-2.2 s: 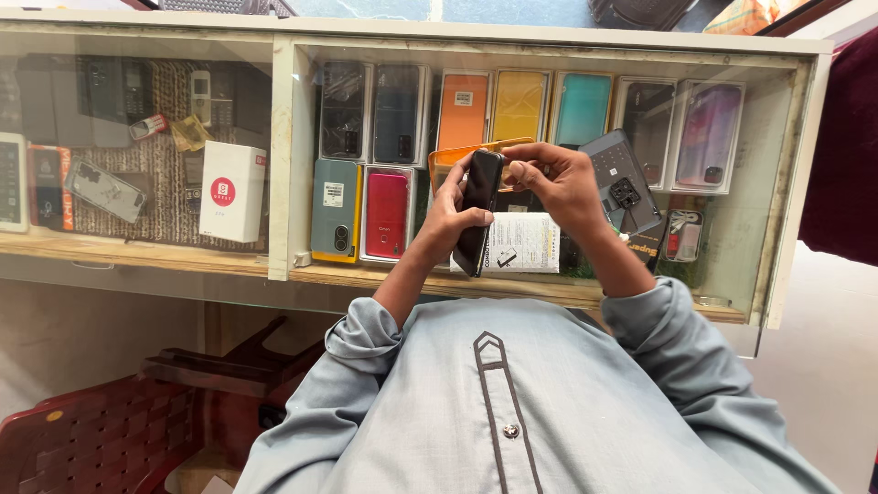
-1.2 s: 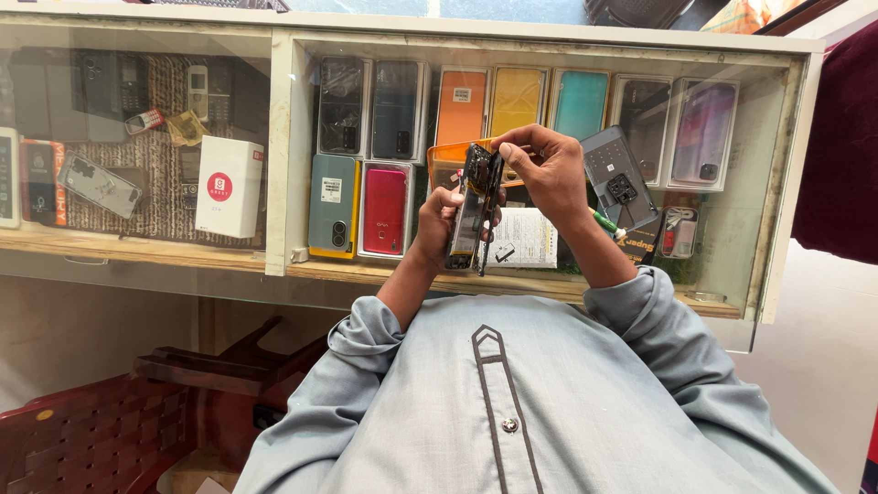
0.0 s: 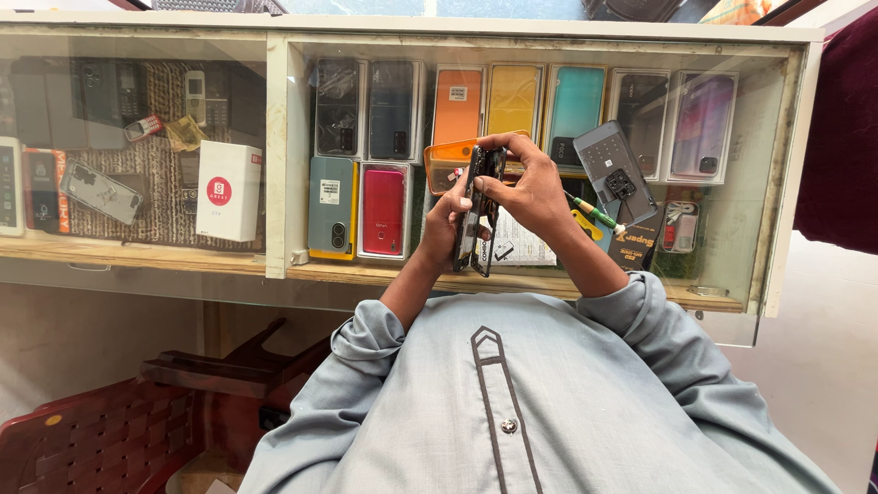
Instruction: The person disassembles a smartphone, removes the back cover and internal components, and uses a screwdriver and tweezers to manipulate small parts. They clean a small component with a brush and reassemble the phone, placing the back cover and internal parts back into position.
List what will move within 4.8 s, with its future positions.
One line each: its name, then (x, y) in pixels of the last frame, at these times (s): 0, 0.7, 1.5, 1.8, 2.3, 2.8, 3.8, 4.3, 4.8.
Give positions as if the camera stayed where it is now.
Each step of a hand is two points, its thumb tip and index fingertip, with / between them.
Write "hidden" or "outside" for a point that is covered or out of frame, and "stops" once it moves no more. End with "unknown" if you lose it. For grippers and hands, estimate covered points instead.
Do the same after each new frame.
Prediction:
opened smartphone body with battery: (469, 210) (472, 214) (463, 207) (456, 206) (441, 210) (427, 214) (427, 231) (437, 246) (432, 241)
black phone mid-frame: (491, 211) (491, 215) (494, 208) (503, 204) (516, 200) (519, 195) (544, 182) (523, 188) (518, 175)
left hand: (465, 201)/(485, 160) (470, 207)/(481, 158) (461, 201)/(482, 156) (433, 189)/(476, 170) (412, 190)/(466, 156) (404, 205)/(446, 168) (427, 216)/(434, 208) (438, 228)/(447, 221) (429, 223)/(436, 218)
right hand: (479, 184)/(480, 148) (496, 182)/(481, 149) (510, 157)/(506, 155) (521, 156)/(517, 155) (546, 150)/(534, 150) (544, 146)/(533, 143) (559, 121)/(552, 115) (525, 141)/(528, 129) (502, 243)/(504, 238)

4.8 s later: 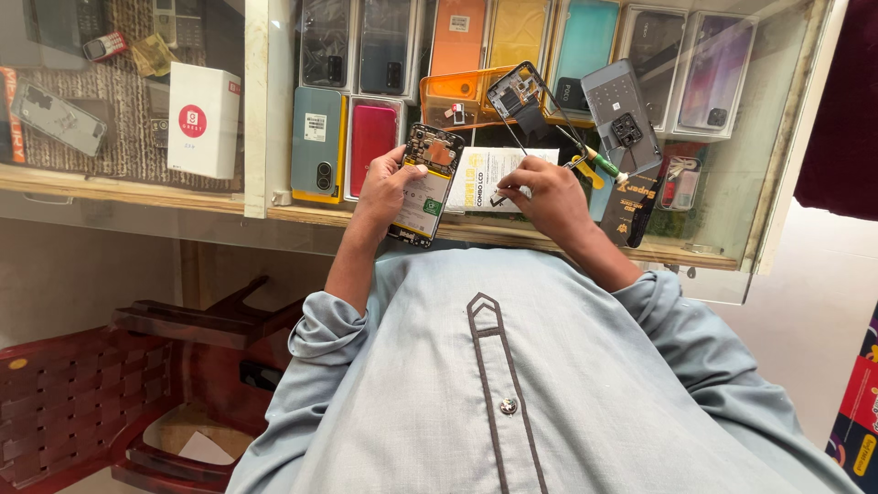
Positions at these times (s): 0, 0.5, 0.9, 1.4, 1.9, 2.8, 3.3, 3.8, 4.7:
opened smartphone body with battery: (425, 185) (411, 194) (407, 195) (416, 184) (491, 192) (506, 184) stops
black phone mid-frame: (535, 115) (535, 115) (512, 104) (528, 122) (559, 97) (541, 102) (522, 109) (497, 102) (489, 90)
left hand: (422, 167)/(430, 162) (407, 174)/(418, 165) (407, 179)/(413, 169) (415, 175)/(417, 153) (489, 192)/(507, 161) (514, 173)/(526, 142) (454, 105)/(456, 99) (425, 106)/(428, 99) (420, 109)/(421, 97)
right hand: (500, 191)/(502, 187) (482, 127)/(487, 126) (506, 111)/(520, 92) (525, 165)/(564, 97) (557, 146)/(612, 67) (544, 156)/(595, 65) (524, 162)/(561, 75) (584, 105)/(564, 106) (546, 103)/(550, 91)

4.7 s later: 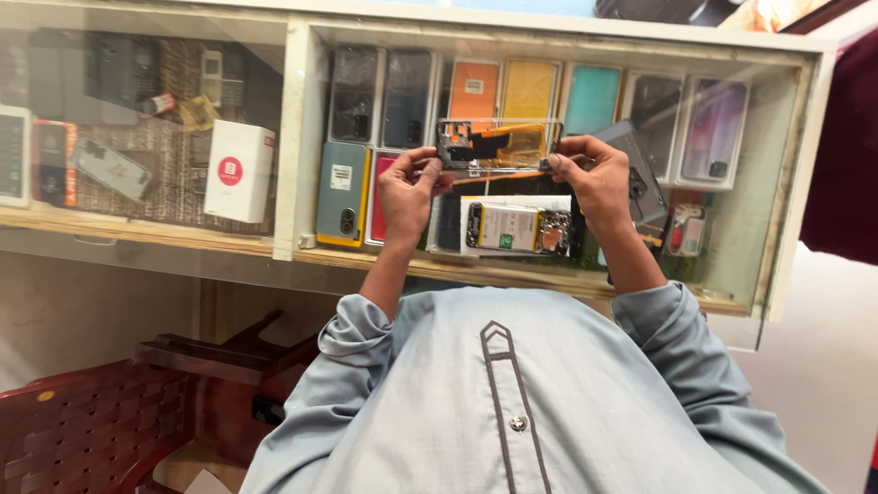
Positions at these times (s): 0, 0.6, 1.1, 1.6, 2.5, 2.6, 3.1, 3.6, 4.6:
black phone mid-frame: (499, 148) (493, 172) (499, 163) (498, 164) (465, 156) (439, 151) (380, 153) (393, 151) (392, 167)
left hand: (437, 161)/(438, 151) (435, 169)/(433, 150) (433, 167)/(437, 142) (432, 165)/(437, 142) (403, 165)/(401, 144) (380, 161)/(377, 141) (333, 173)/(328, 156) (358, 181)/(350, 168) (484, 251)/(476, 193)
right hand: (552, 157)/(555, 146) (556, 156)/(552, 147) (569, 150)/(576, 123) (568, 154)/(562, 137) (567, 160)/(554, 153) (569, 161)/(557, 152) (569, 179)/(562, 169) (551, 200)/(550, 185) (524, 259)/(546, 181)

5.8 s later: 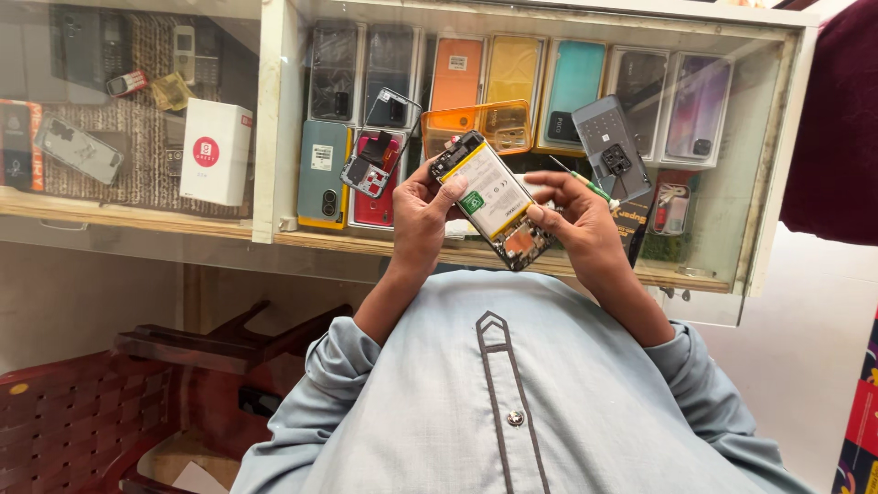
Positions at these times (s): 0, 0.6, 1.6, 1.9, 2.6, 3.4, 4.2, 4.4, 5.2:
small black speaker module: (457, 152) (471, 156) (475, 157) (479, 157) (480, 159) (494, 130) (501, 131) (518, 117) (544, 139)
left hand: (465, 178)/(465, 154) (474, 185)/(483, 178) (501, 185)/(498, 182) (503, 183)/(497, 186) (501, 186)/(497, 191) (498, 180)/(498, 184) (491, 179)/(494, 180) (491, 180)/(494, 181) (479, 201)/(468, 184)
right hand: (529, 214)/(527, 179) (527, 222)/(522, 204) (491, 174)/(486, 152) (495, 177)/(493, 154) (491, 171)/(502, 162) (503, 127)/(501, 114) (521, 137)/(516, 137) (538, 128)/(533, 132) (565, 152)/(544, 160)

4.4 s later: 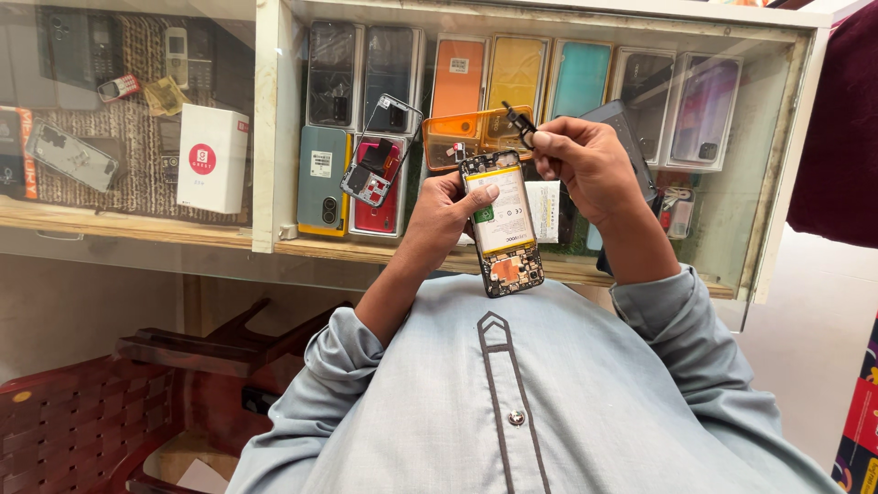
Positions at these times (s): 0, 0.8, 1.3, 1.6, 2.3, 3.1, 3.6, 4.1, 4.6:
opened smartphone body with battery: (501, 224) (502, 206) (494, 206) (496, 206) (499, 196) stops
small black speaker module: (521, 125) (549, 148) (536, 174) (530, 179) (520, 185) (510, 208) (508, 213) (501, 222) (502, 238)
left hand: (494, 190)/(497, 189) (482, 207)/(469, 189) (469, 208)/(458, 194) (466, 208)/(449, 184) (512, 207)/(508, 191) (493, 196)/(511, 213) (489, 197)/(509, 215) (489, 199)/(499, 197) (489, 213)/(508, 214)
right hand: (542, 136)/(537, 140) (570, 162)/(549, 170) (549, 183)/(542, 188) (542, 186)/(534, 193) (523, 198)/(522, 202) (534, 207)/(527, 200) (532, 215)/(529, 209) (533, 214)/(529, 209) (573, 203)/(584, 200)

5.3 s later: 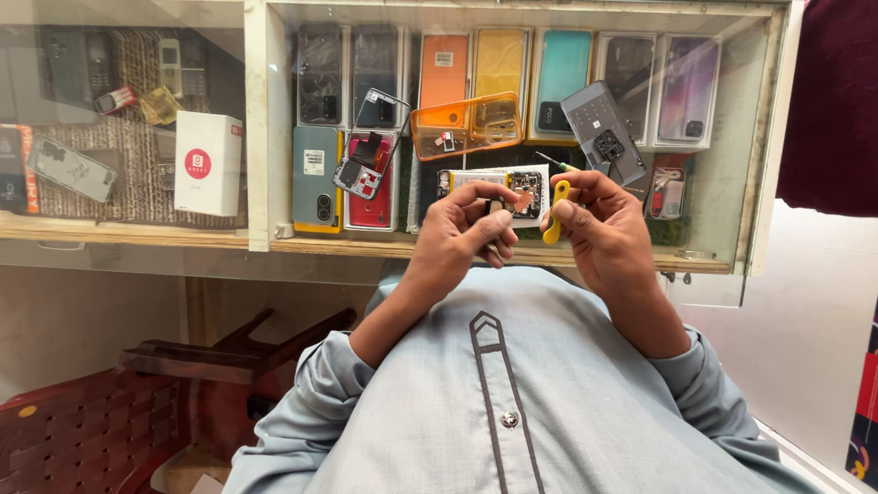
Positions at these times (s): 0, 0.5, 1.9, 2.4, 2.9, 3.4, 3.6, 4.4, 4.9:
small black speaker module: (492, 231) (506, 229) (502, 267) (498, 284) stops
yellow pry tool: (557, 213) (530, 224) (528, 243) (552, 260) (577, 279) (579, 272) (577, 275) (584, 267) (589, 262)
left hand: (505, 214)/(516, 201) (523, 231)/(517, 235) (495, 245)/(510, 239) (489, 265)/(509, 257) (498, 266)/(515, 255) (497, 263)/(514, 252) (499, 262)/(515, 251) (503, 267)/(521, 260) (504, 266)/(521, 257)
right hand: (565, 205)/(559, 181) (533, 219)/(533, 202) (532, 241)/(539, 230) (521, 256)/(526, 240) (523, 260)/(525, 240) (526, 255)/(526, 236) (526, 253)/(523, 240) stops

